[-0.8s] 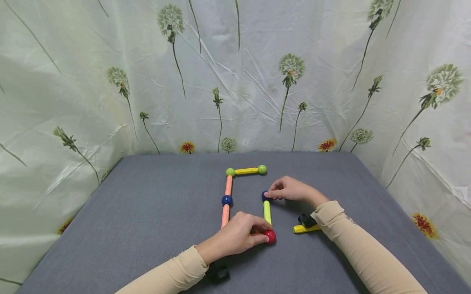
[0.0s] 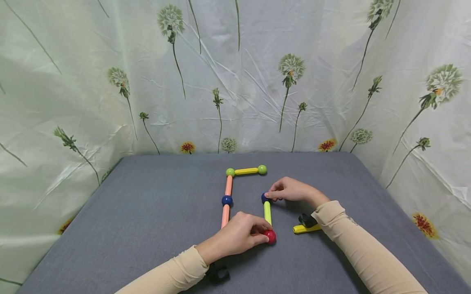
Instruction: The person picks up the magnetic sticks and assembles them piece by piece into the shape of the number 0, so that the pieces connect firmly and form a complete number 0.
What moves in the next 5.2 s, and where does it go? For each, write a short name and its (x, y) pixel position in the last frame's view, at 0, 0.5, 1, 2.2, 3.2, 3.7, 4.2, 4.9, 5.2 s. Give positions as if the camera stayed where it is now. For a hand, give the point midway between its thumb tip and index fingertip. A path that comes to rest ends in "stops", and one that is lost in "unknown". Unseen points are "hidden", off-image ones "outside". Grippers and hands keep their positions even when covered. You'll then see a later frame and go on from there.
yellow magnetic stick: (308, 229) (308, 229) (308, 229) (306, 228) (305, 226) (299, 194) (279, 176) (266, 179) (265, 180)
left hand: (269, 237) (265, 226) (238, 182) (231, 171) stops
right hand: (267, 199) (276, 201) (298, 211) (314, 230) (307, 231) (298, 197) (278, 180) (264, 183) (263, 185)

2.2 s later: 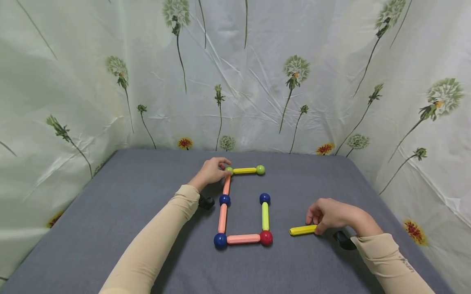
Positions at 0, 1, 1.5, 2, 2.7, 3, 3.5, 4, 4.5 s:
yellow magnetic stick: (305, 230) (304, 228) (299, 196) (279, 177) (266, 180) (264, 181) stops
right hand: (312, 233) (305, 233) (298, 200) (278, 181) (263, 183) (263, 185) (262, 187) (261, 188) (265, 191)

